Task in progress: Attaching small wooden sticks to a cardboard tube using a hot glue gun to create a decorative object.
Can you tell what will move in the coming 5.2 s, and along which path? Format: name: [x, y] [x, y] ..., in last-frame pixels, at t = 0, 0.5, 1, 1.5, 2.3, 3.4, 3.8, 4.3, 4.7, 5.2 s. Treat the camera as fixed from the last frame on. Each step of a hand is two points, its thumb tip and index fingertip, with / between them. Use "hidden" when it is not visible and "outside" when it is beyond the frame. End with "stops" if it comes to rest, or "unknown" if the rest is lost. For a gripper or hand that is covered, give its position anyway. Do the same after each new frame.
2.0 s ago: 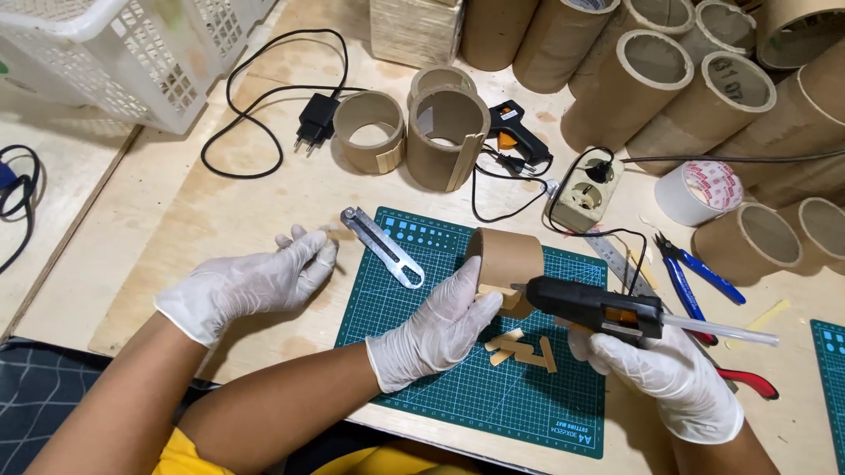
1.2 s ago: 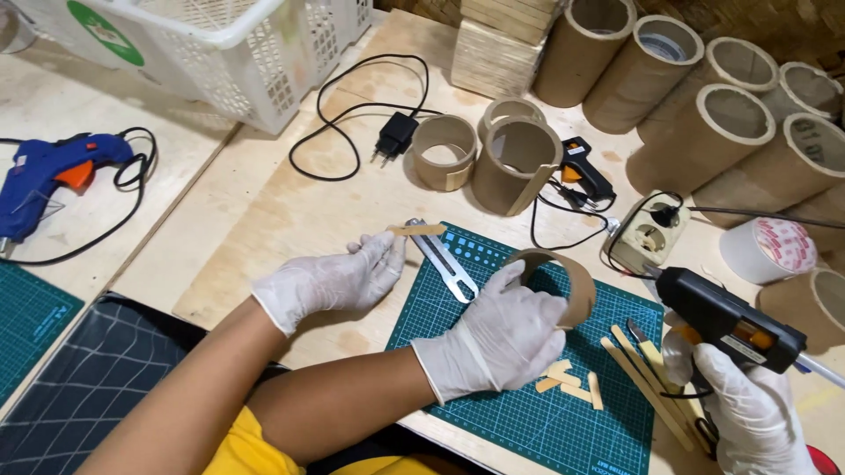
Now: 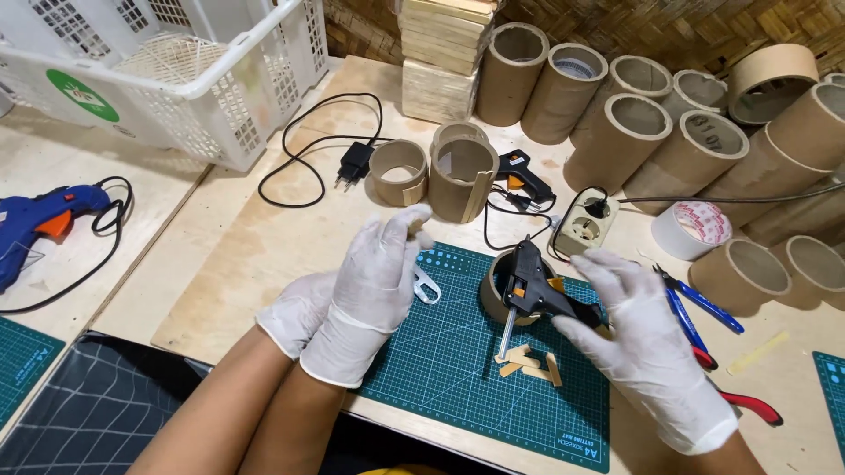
short cardboard tube with glued sticks: [515, 290] [515, 290] [515, 290] [515, 290] [515, 290] [528, 287] [459, 203] [424, 185] [506, 258] [502, 281]
black hot glue gun with glue stick: [535, 286] [543, 285] [543, 285] [543, 285] [539, 286] [653, 295] [579, 353] [566, 345] [660, 291] [651, 283]
long wooden craft stick: hidden [649, 374] outside outside outside hidden hidden hidden hidden hidden
left hand: [412, 246]/[424, 211] [617, 376]/[631, 281] [501, 295]/[523, 243] [450, 243]/[464, 216] [482, 281]/[492, 257] [519, 338]/[520, 309] [485, 225]/[470, 200] [406, 190]/[412, 154] [502, 281]/[512, 253] [500, 318]/[512, 290]
right hand: [560, 325]/[573, 258] [625, 363]/[589, 346] outside outside [608, 323]/[595, 300] [628, 345]/[608, 303] [571, 382]/[563, 358] [566, 370]/[560, 349] [633, 312]/[611, 295] [591, 297]/[598, 279]

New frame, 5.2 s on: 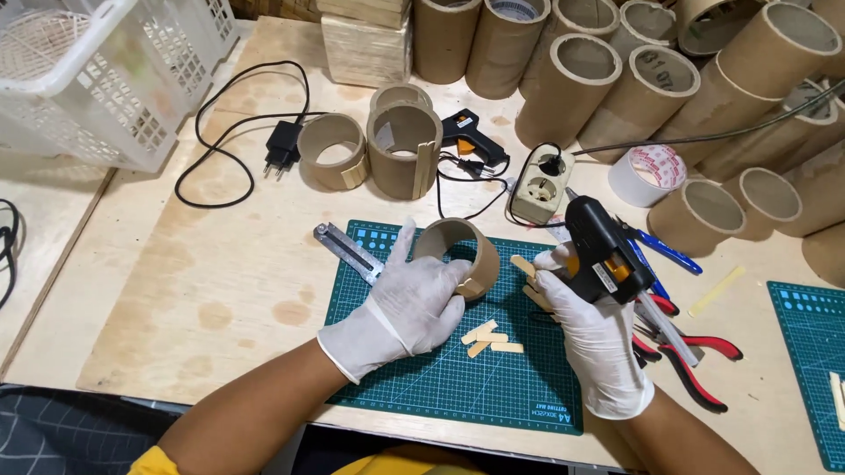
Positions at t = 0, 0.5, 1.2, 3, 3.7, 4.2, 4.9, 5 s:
short cardboard tube with glued sticks: [457, 259] [474, 277] [479, 265] [466, 250] stops
black hot glue gun with glue stick: [605, 249] [642, 263] [638, 255] [583, 322] [647, 282] [618, 279] [607, 326] [617, 307]
short wooden stick piece: hidden hidden hidden [502, 300] [485, 274] [516, 311] [503, 314] [507, 309]
left hand: [458, 299]/[468, 267] [469, 276]/[471, 279] [471, 268]/[481, 248] [481, 297]/[486, 322] [472, 288]/[475, 279] [474, 286]/[489, 292] [487, 313]/[490, 323] [488, 313]/[486, 321]
right hand: [546, 269]/[552, 247] [607, 273]/[607, 252] [565, 271]/[586, 246] [527, 302]/[534, 301] [600, 295]/[598, 258] [539, 302]/[544, 276] [526, 319]/[536, 306] [535, 312]/[537, 288]

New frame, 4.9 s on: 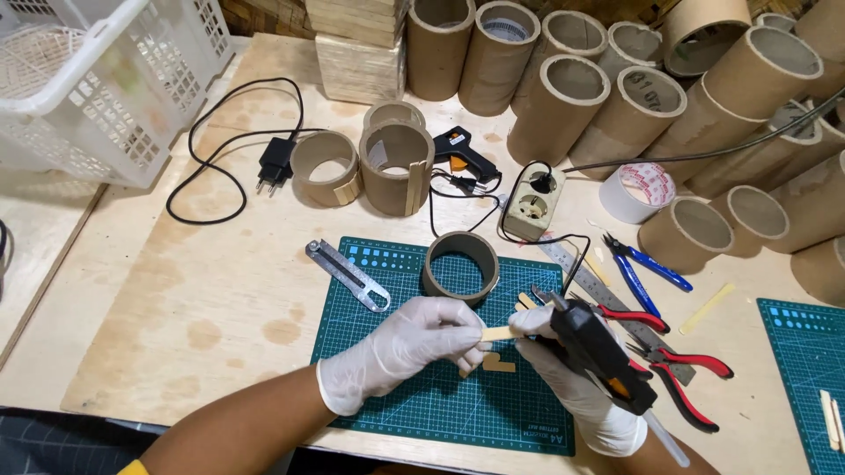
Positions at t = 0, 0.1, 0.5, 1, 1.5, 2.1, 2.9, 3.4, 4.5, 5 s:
black hot glue gun with glue stick: [601, 354] [612, 333] [618, 327] [615, 331] [551, 347] [551, 345] [542, 336] [542, 335] stops
short wooden stick piece: [498, 334] [501, 329] [510, 328] [481, 312] [460, 310] [464, 313] [465, 309] [465, 308] [467, 302] [466, 301]
left hand: [481, 336]/[484, 345] [482, 337]/[480, 344] [470, 314]/[480, 344] [457, 315]/[465, 331] [438, 314]/[441, 320] [438, 317]/[444, 321] [442, 322]/[449, 318] [443, 319]/[448, 318] [444, 312]/[453, 312] [441, 310]/[451, 312]
right hand: [520, 342]/[530, 329] [529, 334]/[531, 310] [531, 330]/[531, 307] [579, 330]/[558, 314] [586, 337]/[531, 336] [578, 342]/[523, 343] [538, 361]/[511, 346] [534, 359]/[516, 361] [534, 352]/[517, 362] [534, 355]/[517, 344]

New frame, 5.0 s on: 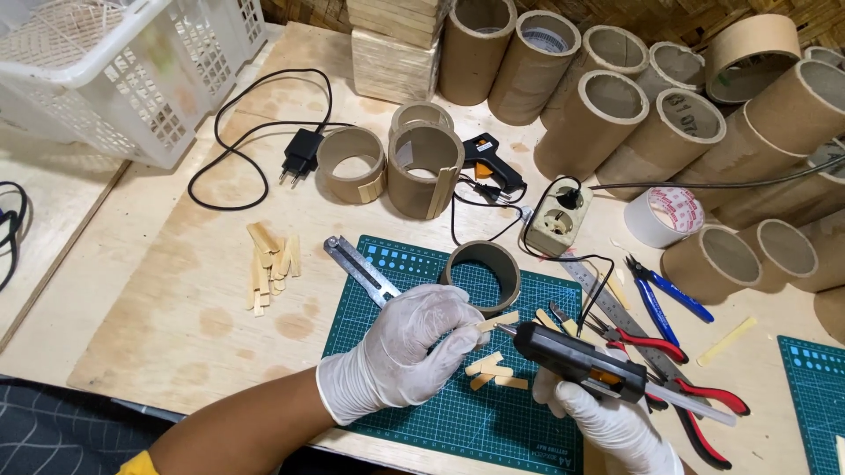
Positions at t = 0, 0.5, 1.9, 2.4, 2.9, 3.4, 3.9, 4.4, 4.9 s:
short cardboard tube with glued sticks: [481, 278] [481, 278] [481, 278] [481, 278] [481, 278] [481, 278] [481, 278] [489, 264] [512, 302]
black hot glue gun with glue stick: [581, 360] [581, 361] [763, 358] [712, 301] stops
short wooden stick piece: [498, 321] [498, 322] [477, 278] [480, 281] [487, 280] [518, 331] [558, 330] [586, 299] [531, 288]
left hand: [472, 329]/[481, 330] [472, 327]/[481, 336] [453, 282]/[462, 299] [458, 282]/[467, 301] [464, 285]/[473, 304] [494, 324]/[494, 352] [527, 328]/[517, 348] [512, 304]/[496, 286] [522, 335]/[537, 301]
right hand: [555, 379]/[535, 363] [556, 376]/[534, 378] [761, 411]/[787, 353] [694, 332]/[731, 296] [765, 331]/[804, 297] [565, 350]/[575, 351] [587, 333]/[590, 326] [604, 309]/[606, 309] [552, 293]/[556, 291]

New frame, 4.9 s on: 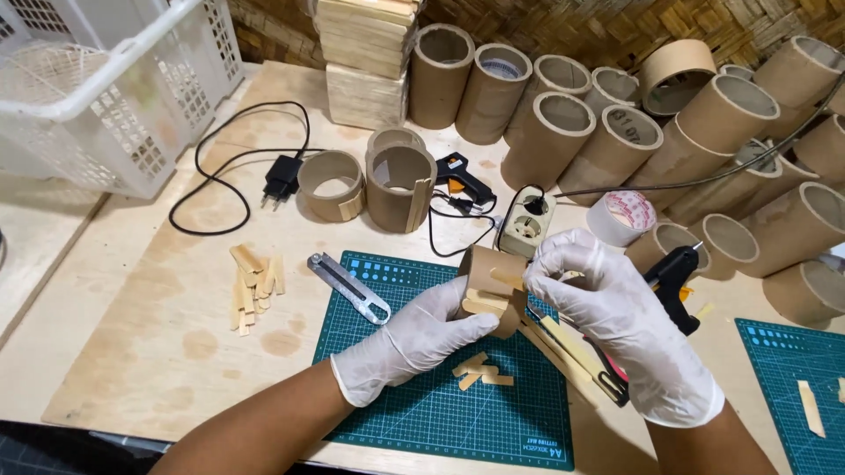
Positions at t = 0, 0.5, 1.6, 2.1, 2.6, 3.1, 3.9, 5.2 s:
short cardboard tube with glued sticks: [492, 290] [495, 294] [487, 290] [487, 286] [487, 285] [493, 287] [499, 292] [145, 219]
short wooden stick piece: [508, 278] [496, 296] [485, 299] [485, 296] [480, 296] [487, 305] [491, 304] [83, 252]
left hand: [504, 321]/[515, 291] [497, 332]/[513, 289] [478, 301]/[506, 281] [471, 297]/[489, 272] [472, 293]/[499, 268] [489, 321]/[517, 282] [488, 327]/[510, 282] [74, 270]/[135, 215]
right hand: [528, 281]/[531, 280] [519, 292]/[524, 299] [507, 295]/[509, 293] [504, 297]/[504, 290] [501, 299]/[492, 284] [508, 322]/[496, 313] [524, 322]/[526, 300] [229, 310]/[222, 294]

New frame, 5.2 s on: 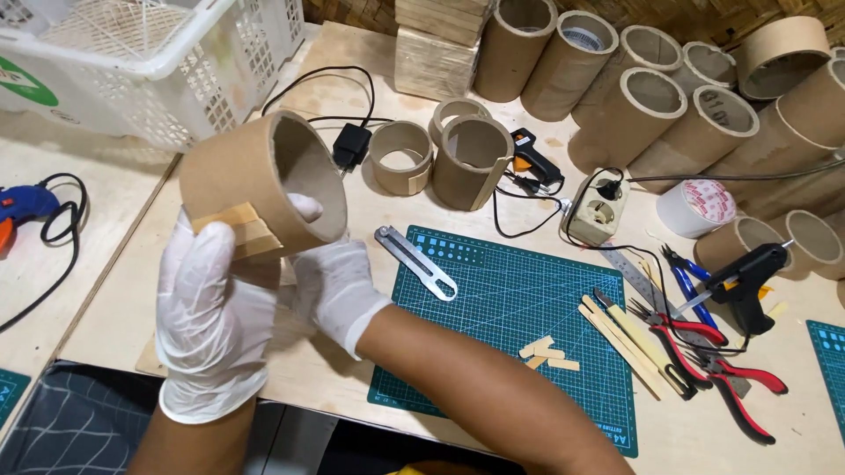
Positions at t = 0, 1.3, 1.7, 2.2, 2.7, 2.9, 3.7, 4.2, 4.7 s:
short cardboard tube with glued sticks: [264, 185] [324, 168] [434, 192] [531, 263] [521, 249] [517, 251] [559, 285] [559, 291] [512, 252]
short wooden stick piece: [224, 215] [286, 189] [393, 203] [511, 257] [496, 253] [493, 253] [547, 293] [548, 297] [492, 253]
bunch of cut wooden sticks: hidden hidden [621, 268] outside outside outside outside stops
left hand: [224, 233]/[262, 181] [291, 202]/[314, 146] [405, 213]/[421, 157] [522, 262]/[529, 232] [507, 259]/[512, 221] [501, 260]/[509, 225] [552, 315]/[563, 276] [555, 317]/[567, 290] [512, 264]/[514, 247]
right hand: [301, 277]/[293, 261] [324, 284]/[314, 275] [631, 316]/[601, 298] outside outside/[835, 314] [839, 316]/[826, 304] [573, 322]/[573, 295] [577, 318]/[579, 298] [607, 388]/[596, 371]

